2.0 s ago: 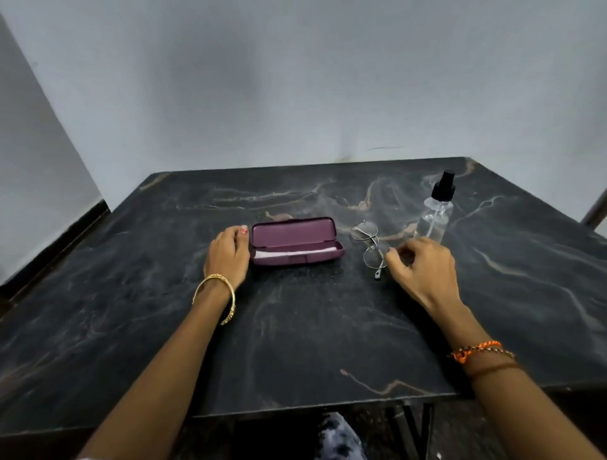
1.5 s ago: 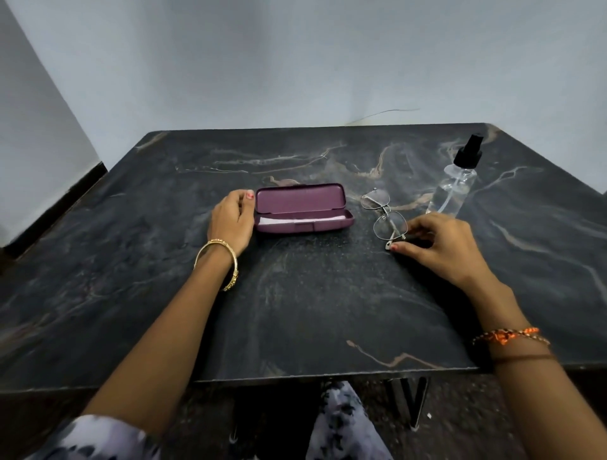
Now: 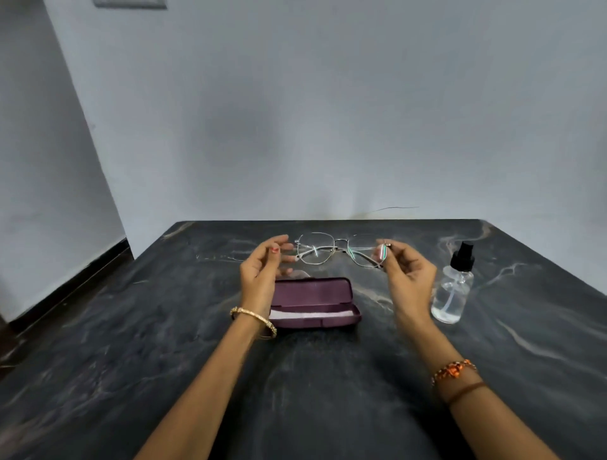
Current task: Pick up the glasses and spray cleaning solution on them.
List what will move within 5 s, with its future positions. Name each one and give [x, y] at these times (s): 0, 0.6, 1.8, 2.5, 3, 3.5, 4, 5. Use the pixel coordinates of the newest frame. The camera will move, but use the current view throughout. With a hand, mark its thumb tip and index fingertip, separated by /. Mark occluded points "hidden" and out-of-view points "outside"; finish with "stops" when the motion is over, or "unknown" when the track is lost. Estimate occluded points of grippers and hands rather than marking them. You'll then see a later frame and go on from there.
metal-framed eyeglasses: [340, 249] [354, 255] [356, 251] [356, 254] [363, 248] [350, 247] [347, 243] [382, 236]
clear spray bottle with black nozzle: [454, 285] [454, 285] [454, 285] [454, 285] [454, 285] [454, 285] [448, 276] [404, 268]
left hand: [278, 246]/[288, 238] [311, 251]/[320, 245] [307, 247]/[311, 238] [300, 254]/[306, 247] [303, 248]/[308, 240] [298, 245]/[298, 239] [297, 243]/[297, 235] [341, 231]/[342, 228]
right hand: [378, 247]/[377, 241] [387, 252]/[385, 246] [398, 251]/[400, 242] [399, 253]/[403, 234] [404, 261]/[415, 228] [428, 263]/[454, 237] [435, 267]/[469, 231] [387, 267]/[397, 223]

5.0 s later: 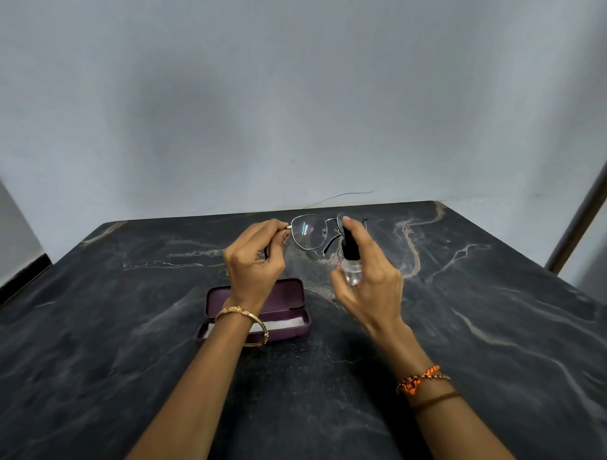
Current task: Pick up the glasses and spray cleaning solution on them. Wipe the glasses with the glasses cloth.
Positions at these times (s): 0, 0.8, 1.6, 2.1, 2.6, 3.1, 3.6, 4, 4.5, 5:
metal-framed eyeglasses: [330, 230] [340, 234] [331, 229] [321, 215] [308, 207] [197, 224] [178, 237] [187, 242] [189, 245] [183, 242]
clear spray bottle with black nozzle: [352, 268] [365, 269] [400, 265] [393, 269] [395, 275] stops
white glasses cloth: [265, 325] [265, 325] [265, 325] [265, 325] [265, 325] [265, 325] [265, 325] [257, 327] [261, 315] [275, 275]
left hand: [283, 228]/[284, 224] [289, 232]/[293, 228] [278, 228]/[280, 220] [268, 217]/[266, 205] [255, 212]/[249, 198] [132, 242]/[131, 233] [119, 255]/[114, 246] [120, 256]/[121, 250] [123, 258]/[122, 251] [118, 258]/[119, 251]
right hand: [336, 266]/[343, 216] [348, 262]/[363, 217] [384, 253]/[417, 213] [379, 261]/[418, 226] [377, 250]/[417, 228] [296, 276]/[293, 267] [276, 305]/[283, 301] [274, 319]/[285, 314] [273, 300]/[282, 301] [289, 259]/[273, 269]

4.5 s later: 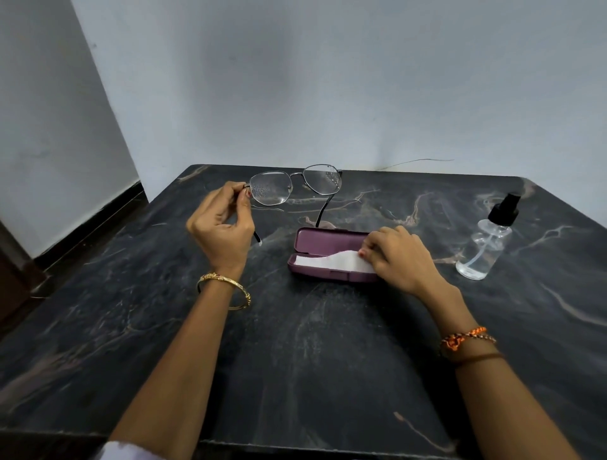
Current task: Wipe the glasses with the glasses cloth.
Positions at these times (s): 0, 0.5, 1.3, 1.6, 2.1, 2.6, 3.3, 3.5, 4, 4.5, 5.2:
metal-framed eyeglasses: [298, 183] [295, 179] [337, 196] [354, 205] [371, 220] [368, 219] [375, 212] [383, 217] [377, 211] [378, 212] [390, 215]
white glasses cloth: [337, 262] [358, 225] [387, 204] [380, 221] [386, 215] [385, 219] [391, 210] [401, 210] [395, 211] [390, 219] [398, 215]
left hand: [244, 187]/[243, 180] [242, 185]/[242, 179] [281, 197]/[282, 195] [297, 202]/[298, 205] [318, 216]/[318, 220] [316, 216]/[313, 216] [323, 215]/[322, 200] [337, 216]/[337, 209] [328, 208]/[329, 201] [329, 211]/[331, 202] [341, 225]/[343, 209]
right hand: [359, 246]/[365, 249] [383, 209]/[368, 216] [416, 198]/[385, 191] [386, 207]/[387, 199] [397, 206]/[397, 205] [394, 205]/[388, 202] [401, 200]/[396, 194] [417, 194]/[405, 196] [408, 197]/[398, 193] [394, 207]/[393, 197] [402, 204]/[403, 195]

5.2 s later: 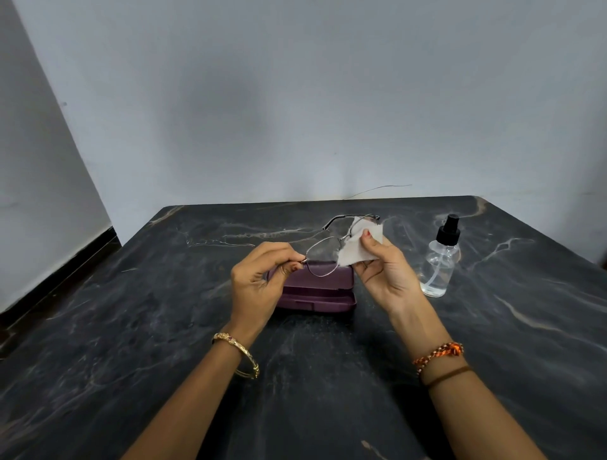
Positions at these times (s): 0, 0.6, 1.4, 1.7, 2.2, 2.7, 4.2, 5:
left hand: [299, 258]/[299, 244] [302, 257]/[301, 246] [298, 254]/[297, 246] [297, 256]/[298, 246] [305, 262]/[306, 256] [292, 255]/[294, 242] stops
right hand: [357, 233]/[356, 225] [368, 224]/[360, 229] [365, 227]/[361, 228] [360, 236]/[354, 229] [366, 226]/[363, 227] [370, 228]/[363, 228] [360, 229]/[355, 229] [356, 233]/[353, 232]

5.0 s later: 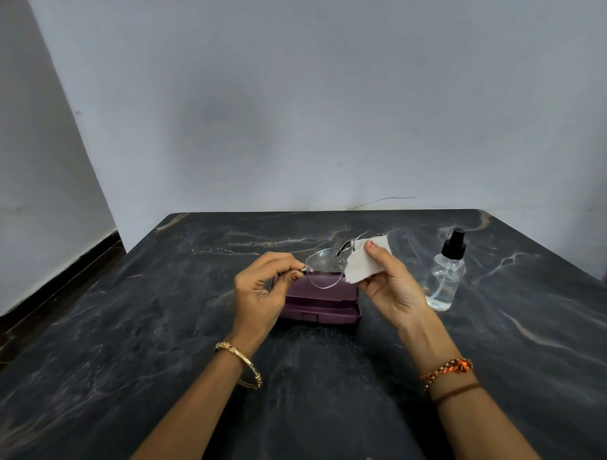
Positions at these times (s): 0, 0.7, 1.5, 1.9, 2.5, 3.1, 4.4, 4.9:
metal-framed eyeglasses: [346, 257] [346, 260] [326, 244] [296, 230] [320, 246] [343, 262] [351, 248] [350, 250]
white glasses cloth: [365, 260] [363, 261] [374, 244] [342, 256] [318, 269] [321, 271] [330, 271] [330, 271]
left hand: [297, 267]/[299, 253] [297, 267]/[302, 257] [273, 250]/[273, 238] [253, 243]/[251, 233] [272, 257]/[275, 249] [286, 269]/[296, 262] [304, 270]/[308, 268] [297, 266]/[302, 261]
right hand: [362, 245]/[359, 244] [365, 246]/[357, 242] [386, 232]/[373, 234] [360, 243]/[340, 247] [335, 255]/[312, 259] [324, 256]/[310, 256] [331, 254]/[321, 255] [332, 250]/[318, 257]

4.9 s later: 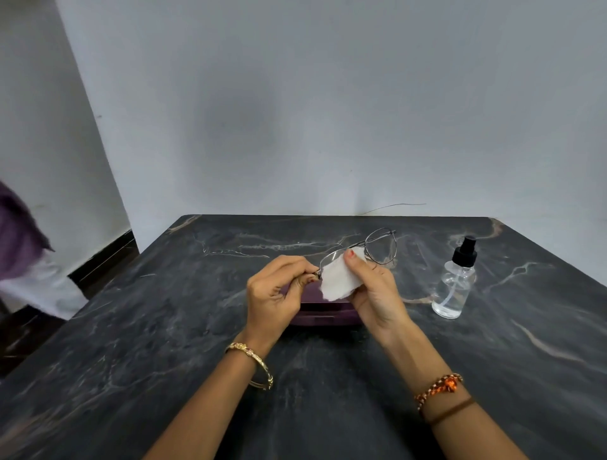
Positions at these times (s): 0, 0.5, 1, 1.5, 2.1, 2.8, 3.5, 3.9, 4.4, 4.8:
metal-framed eyeglasses: [360, 254] [359, 259] [358, 255] [358, 260] [363, 258] [361, 256] [338, 248] [298, 225] [301, 231] [306, 235]
white glasses cloth: [340, 275] [334, 281] [345, 269] [330, 284] [332, 280] [334, 279] [332, 281] [375, 268] [385, 296] [382, 302]
left hand: [308, 269]/[313, 264] [305, 269]/[312, 267] [314, 275]/[320, 276] [300, 265]/[306, 263] [295, 274]/[312, 270] [303, 268]/[311, 263] [282, 253]/[286, 244] [250, 238]/[251, 224] [255, 242]/[249, 229] [258, 244]/[247, 226]
right hand: [343, 254]/[329, 260] [331, 270]/[321, 267] [352, 248]/[330, 258] [328, 271]/[318, 269] [333, 268]/[321, 267] [325, 263]/[321, 265] [325, 263]/[319, 272] [374, 251]/[369, 262] [391, 283]/[394, 283] [391, 262]/[389, 255]

